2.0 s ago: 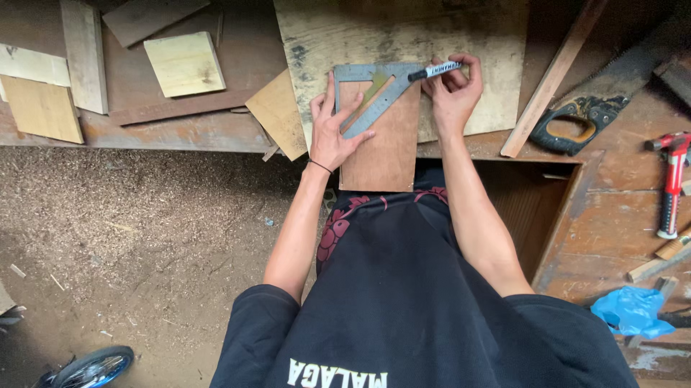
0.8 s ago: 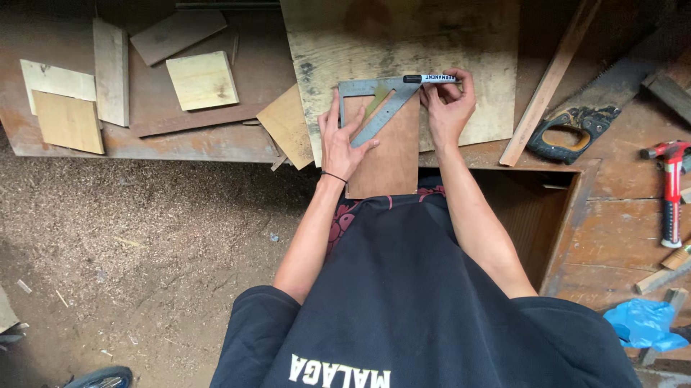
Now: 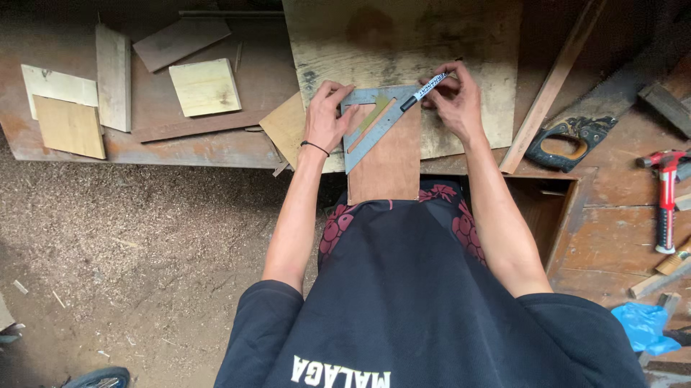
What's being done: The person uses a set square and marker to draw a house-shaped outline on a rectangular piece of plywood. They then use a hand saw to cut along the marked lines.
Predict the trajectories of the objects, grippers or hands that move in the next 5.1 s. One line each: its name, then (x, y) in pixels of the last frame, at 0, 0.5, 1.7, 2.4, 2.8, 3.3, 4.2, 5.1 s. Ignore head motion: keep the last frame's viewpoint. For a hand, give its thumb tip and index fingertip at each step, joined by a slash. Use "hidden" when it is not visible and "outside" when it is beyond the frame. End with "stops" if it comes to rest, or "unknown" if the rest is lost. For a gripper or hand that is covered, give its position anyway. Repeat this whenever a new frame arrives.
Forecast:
black and white permanent marker: (425, 91) (426, 90) (438, 80) (418, 62) (491, 43) (477, 56) (411, 60) (400, 68)
left hand: (355, 107)/(351, 87) (357, 109)/(354, 87) (365, 114)/(365, 90) (383, 130)/(358, 90) (384, 129)/(341, 88) (383, 129)/(374, 98) (390, 136)/(374, 97) (389, 135)/(374, 99)
right hand: (429, 89)/(437, 72) (428, 89)/(439, 73) (433, 81)/(445, 68) (393, 67)/(398, 61) (489, 36)/(483, 43) (459, 56)/(456, 57) (388, 67)/(396, 68) (381, 74)/(389, 74)

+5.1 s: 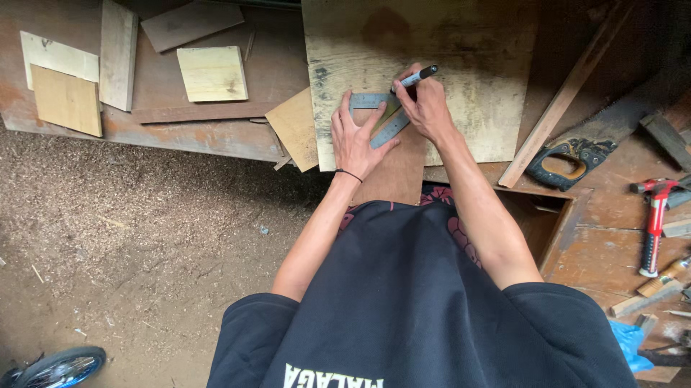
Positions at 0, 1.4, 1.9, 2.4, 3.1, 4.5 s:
metal triangular set square: (380, 115) (381, 116) (379, 116) (385, 119) (383, 132) (382, 129)
black and white permanent marker: (415, 78) (411, 80) (414, 75) (471, 68) (494, 77) (445, 118)
left hand: (397, 144)/(386, 106) (396, 145)/(384, 107) (397, 144)/(383, 107) (386, 161)/(370, 96) (376, 172)/(359, 110) (356, 134)/(347, 114)
right hand: (396, 82)/(403, 82) (392, 85)/(401, 84) (395, 79)/(400, 82) (448, 64)/(448, 67) (474, 68)/(467, 69) (428, 117)/(437, 98)

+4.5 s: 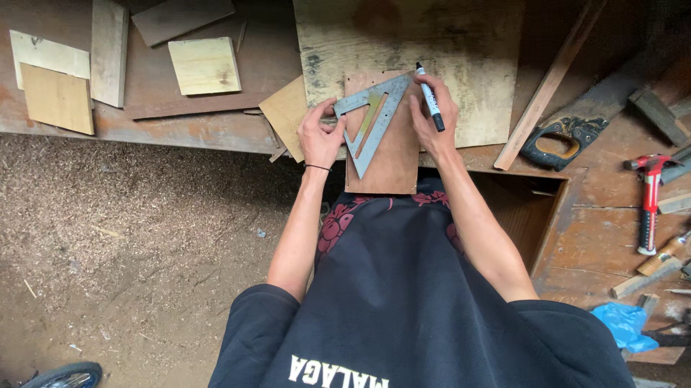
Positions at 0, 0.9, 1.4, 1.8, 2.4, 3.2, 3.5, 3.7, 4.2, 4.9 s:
metal triangular set square: (369, 112) (368, 119) (357, 125) (381, 125) (399, 125) (395, 125) (389, 126) (376, 127) (369, 125) (369, 122)
black and white permanent marker: (430, 97) (437, 86) (402, 85) (431, 84) (450, 86) (436, 78) (418, 71) (413, 77) (399, 94) (413, 79)
left hand: (344, 120)/(334, 100) (355, 134)/(356, 131) (315, 137)/(310, 137) (339, 140)/(336, 139) (358, 141)/(350, 134) (356, 155)/(351, 144) (348, 153)/(348, 142) (335, 146)/(331, 141) (335, 144)/(324, 139) (399, 164)/(386, 122)
right hand: (413, 97)/(421, 78) (406, 89)/(423, 61) (383, 90)/(394, 62) (405, 87)/(426, 59) (427, 85)/(444, 62) (417, 79)/(426, 59) (411, 81)/(417, 59) (401, 85)/(408, 63) (393, 88)/(412, 71) (411, 81)/(422, 69)

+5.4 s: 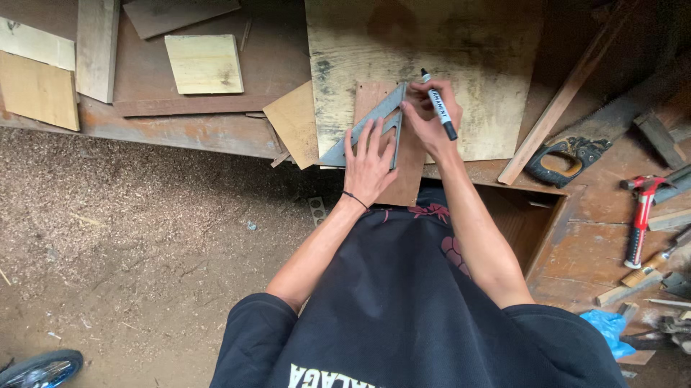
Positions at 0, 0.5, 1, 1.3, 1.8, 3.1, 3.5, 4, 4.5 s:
metal triangular set square: (375, 134) (376, 133) (380, 135) (382, 141) (364, 127) (379, 121) stops
black and white permanent marker: (438, 105) (430, 109) (467, 102) (478, 138) (445, 151) (428, 100) (429, 98) (429, 96) (441, 82)
left hand: (395, 172)/(389, 139) (399, 171)/(385, 157) (385, 181)/(381, 167) (362, 186)/(373, 167) (344, 135)/(332, 128) (363, 113)/(349, 105) (362, 115)/(348, 105) (363, 116)/(344, 106) (361, 117)/(347, 111)
right hand: (403, 103)/(421, 89) (402, 100)/(420, 89) (430, 98)/(460, 83) (444, 149)/(459, 129) (413, 141)/(428, 130) (404, 86)/(423, 80) (405, 88)/(425, 79) (403, 87)/(422, 77) (425, 65)/(429, 59)

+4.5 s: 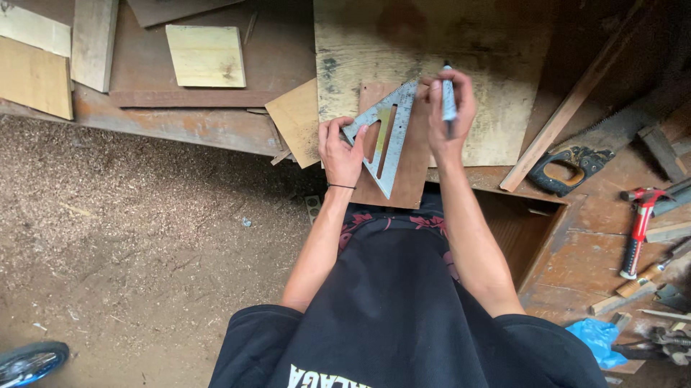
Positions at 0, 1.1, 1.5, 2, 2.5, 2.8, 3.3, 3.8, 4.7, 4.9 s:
metal triangular set square: (382, 131) (382, 128) (384, 128) (384, 127) (385, 129) (382, 138) (384, 132) (415, 133) (471, 100) (481, 94)
black and white permanent marker: (448, 99) (424, 63) (419, 65) (420, 64) (406, 75) (377, 90) (413, 75) (533, 96) (500, 91) (507, 83)
left hand: (365, 127)/(350, 120) (363, 123)/(353, 119) (365, 122)/(348, 119) (366, 122)/(350, 122) (368, 122)/(349, 127) (368, 122)/(348, 127) (368, 123)/(347, 126) (386, 135)/(390, 131) (470, 130)/(459, 132) (461, 117)/(443, 116)
right hand: (433, 81)/(437, 75) (404, 72)/(409, 66) (401, 74)/(405, 68) (402, 72)/(406, 65) (391, 83)/(398, 78) (367, 103)/(376, 97) (384, 82)/(388, 78) (508, 84)/(505, 80) (476, 95)/(488, 76) (483, 85)/(494, 69)

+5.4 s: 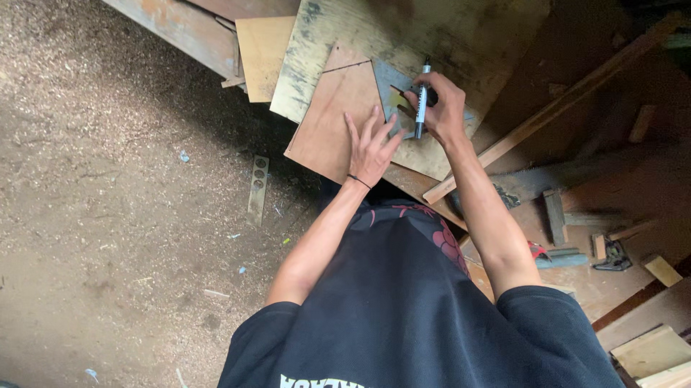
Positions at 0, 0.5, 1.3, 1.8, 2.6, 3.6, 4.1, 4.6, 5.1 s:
metal triangular set square: (402, 101) (404, 98) (405, 99) (403, 99) (404, 100) (405, 104) (406, 107) (415, 98) (415, 89)
black and white permanent marker: (422, 99) (421, 100) (416, 100) (414, 99) (415, 99) (397, 60) (386, 63) (397, 94) (400, 102)
right hand: (405, 95)/(418, 81) (407, 92)/(419, 82) (409, 91)/(420, 78) (408, 92)/(419, 78) (408, 92)/(420, 79) (381, 64)/(386, 55) (376, 66)/(379, 59) (384, 99)/(388, 91) (388, 106)/(390, 98)

